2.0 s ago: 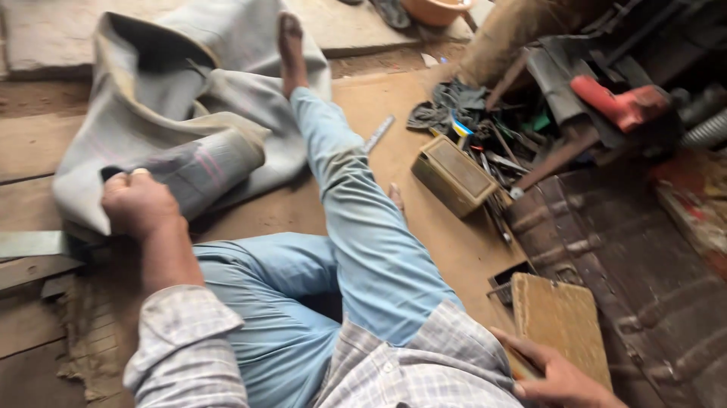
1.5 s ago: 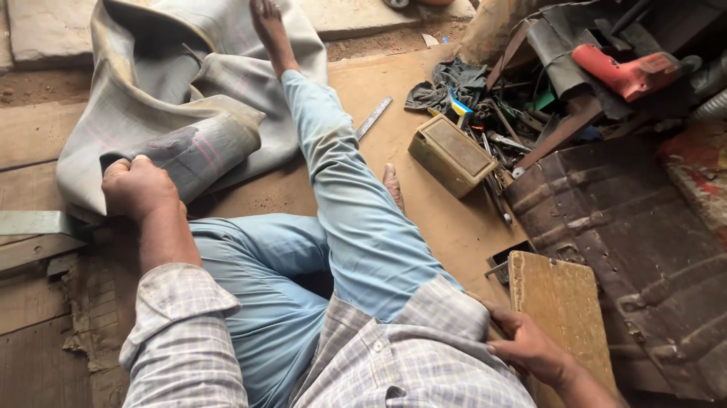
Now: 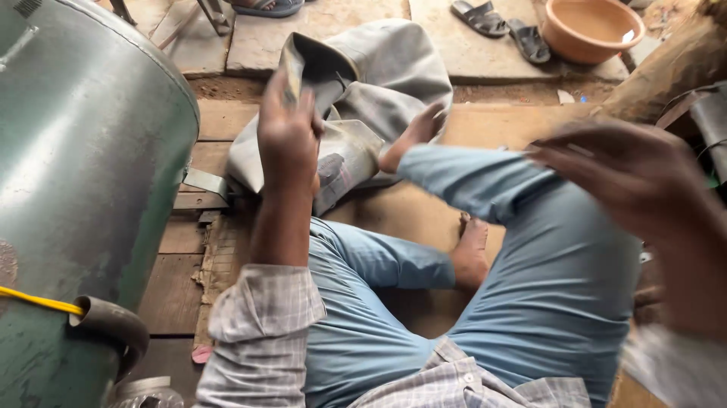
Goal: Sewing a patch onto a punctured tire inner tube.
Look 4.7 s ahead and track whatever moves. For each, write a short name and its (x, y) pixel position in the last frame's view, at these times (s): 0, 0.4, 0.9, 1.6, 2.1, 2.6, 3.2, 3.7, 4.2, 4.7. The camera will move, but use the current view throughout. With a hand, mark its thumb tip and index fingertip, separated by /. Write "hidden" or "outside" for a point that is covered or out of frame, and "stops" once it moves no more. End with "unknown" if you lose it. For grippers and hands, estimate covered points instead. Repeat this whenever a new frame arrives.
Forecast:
sewing needle with red thread: hidden hidden (372, 80) (438, 99) (459, 100) (452, 100) (462, 94) (483, 95) (495, 91) (524, 83)
left hand: (309, 94)/(288, 71) (351, 30)/outside (381, 69)/(380, 64) (384, 147)/(388, 152) (371, 171)/(372, 174) (380, 153)/(372, 135) (437, 141)/(436, 145) (425, 152)/(425, 156) (422, 142)/(421, 146) (425, 142)/(423, 145)
right hand: (552, 160)/(541, 147) (386, 48)/(369, 35) (399, 82)/(384, 75) (462, 71)/(454, 69) (473, 90)/(472, 88) (462, 93)/(462, 91) (472, 80)/(470, 78) (505, 67)/(503, 67) (528, 80)/(515, 73) (531, 87)/(529, 90)

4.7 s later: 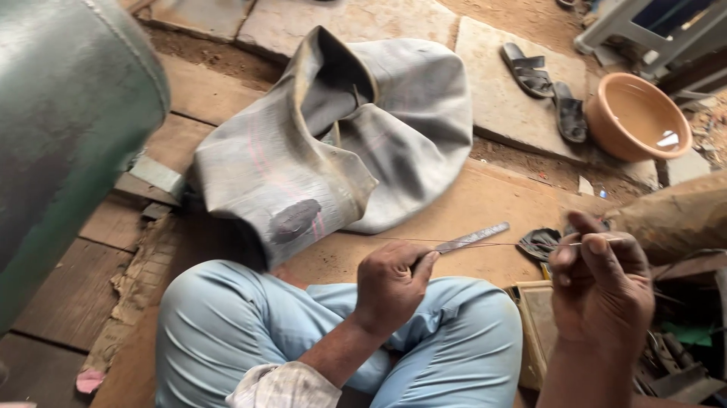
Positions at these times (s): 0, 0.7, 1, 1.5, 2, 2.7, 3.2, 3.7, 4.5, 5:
grey rubber inner tube: (335, 142) (335, 142) (341, 134) (334, 130) (332, 135) (350, 136) stops
sewing needle with red thread: (591, 241) (535, 251) (428, 237) (313, 221) (307, 223) (311, 235) (316, 233) (313, 232) (314, 237) (312, 240)
left hand: (435, 255)/(432, 257) (347, 256)/(321, 232) (286, 220)/(285, 235) (272, 221)/(291, 235) (272, 218)/(291, 228) (272, 241)/(250, 229) unknown
right hand: (598, 246)/(594, 248) (578, 234)/(571, 244) (413, 226)/(406, 218) (319, 220)/(316, 217) (321, 227)/(309, 221) (318, 243)/(316, 241) (320, 240)/(318, 238) (318, 238)/(316, 236) (319, 243)/(319, 240) (317, 247)/(317, 245)

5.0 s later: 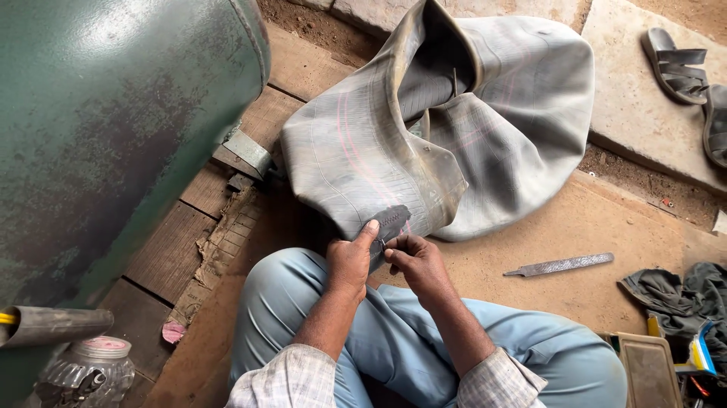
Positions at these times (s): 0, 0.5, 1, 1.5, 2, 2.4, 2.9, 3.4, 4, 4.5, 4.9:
left hand: (374, 223)/(375, 226) (374, 230)/(377, 239) (376, 232)/(377, 244) (377, 232)/(379, 243) (365, 219)/(371, 223) stops
right hand: (388, 252)/(387, 250) (388, 251)/(385, 250) (390, 252)/(386, 252) (388, 247)/(384, 247) (390, 253)/(392, 257) (388, 244)/(391, 246) (394, 258)/(396, 245) (388, 256)/(393, 256) (410, 248)/(404, 250) (403, 252)/(402, 254) (402, 254)/(400, 256)

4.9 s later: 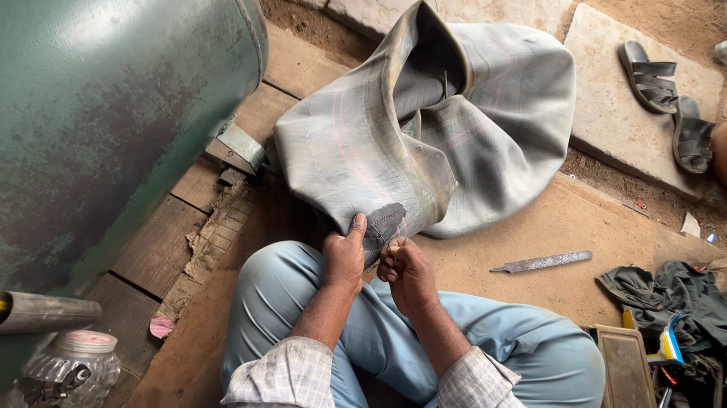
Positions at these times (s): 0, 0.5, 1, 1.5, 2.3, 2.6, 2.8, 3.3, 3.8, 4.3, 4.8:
sewing needle with red thread: (386, 244) (379, 233) (376, 230) (376, 227) (379, 230) (378, 231) (378, 229) (378, 230) (394, 190) (419, 128) (451, 80)
left hand: (360, 214)/(364, 221) (378, 240)/(377, 234) (384, 236)/(375, 237) (381, 237)/(377, 234) (379, 238)/(378, 236) (380, 239)/(377, 239) (379, 237)/(376, 242) (384, 238)/(376, 231) (386, 241)/(380, 241) (382, 241)/(379, 253) (383, 240)/(383, 248)
right hand: (395, 249)/(394, 251) (422, 258)/(414, 256) (377, 233)/(385, 229) (381, 219)/(384, 216) (424, 318)/(429, 330) (431, 323)/(426, 322) (459, 291)/(471, 273) (381, 231)/(386, 229) (390, 191)/(392, 193) (422, 108)/(424, 121) unknown

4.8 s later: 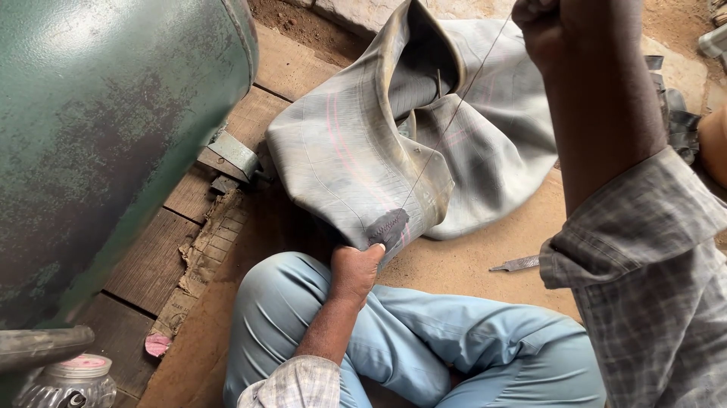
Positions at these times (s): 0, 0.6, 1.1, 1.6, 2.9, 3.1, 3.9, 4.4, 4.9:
sewing needle with red thread: (451, 86) (506, 8) (439, 160) (399, 250) (385, 233) (385, 236) stops
left hand: (382, 248)/(382, 256) (385, 251)/(384, 259) (385, 251)/(384, 258) (364, 224)/(372, 235) (367, 227)/(373, 233) (382, 253)/(384, 250) (388, 259)/(382, 249) (387, 259)/(381, 255) (387, 260)/(377, 247)

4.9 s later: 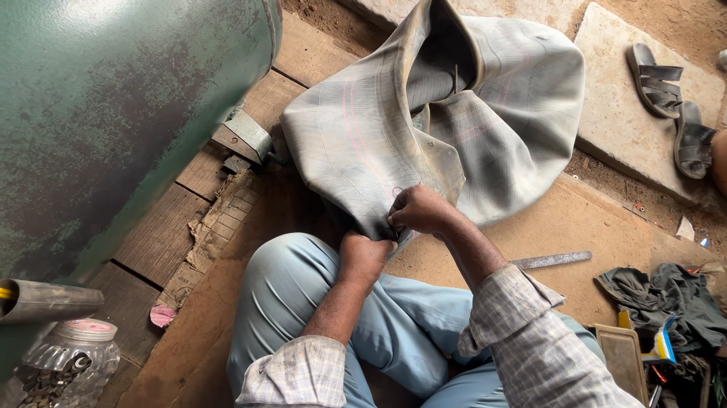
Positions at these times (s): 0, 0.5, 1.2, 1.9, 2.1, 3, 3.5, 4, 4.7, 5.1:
sewing needle with red thread: (393, 227) (395, 230) (394, 239) (414, 229) (445, 235) (451, 245) (401, 229) (399, 233) (395, 222) (401, 223)
left hand: (396, 246)/(386, 233) (397, 247)/(389, 232) (387, 225)/(390, 234) (386, 222)/(388, 228) (385, 222)/(386, 225) (384, 216)/(383, 223) (376, 208)/(382, 218) stops
right hand: (393, 222)/(393, 219) (396, 228)/(397, 223) (393, 245)/(400, 247) (431, 226)/(427, 225) (457, 234)/(453, 237) (459, 238)/(456, 228) (407, 230)/(406, 227) (402, 235)/(401, 229) (396, 230)/(397, 221) (398, 229)/(398, 220)

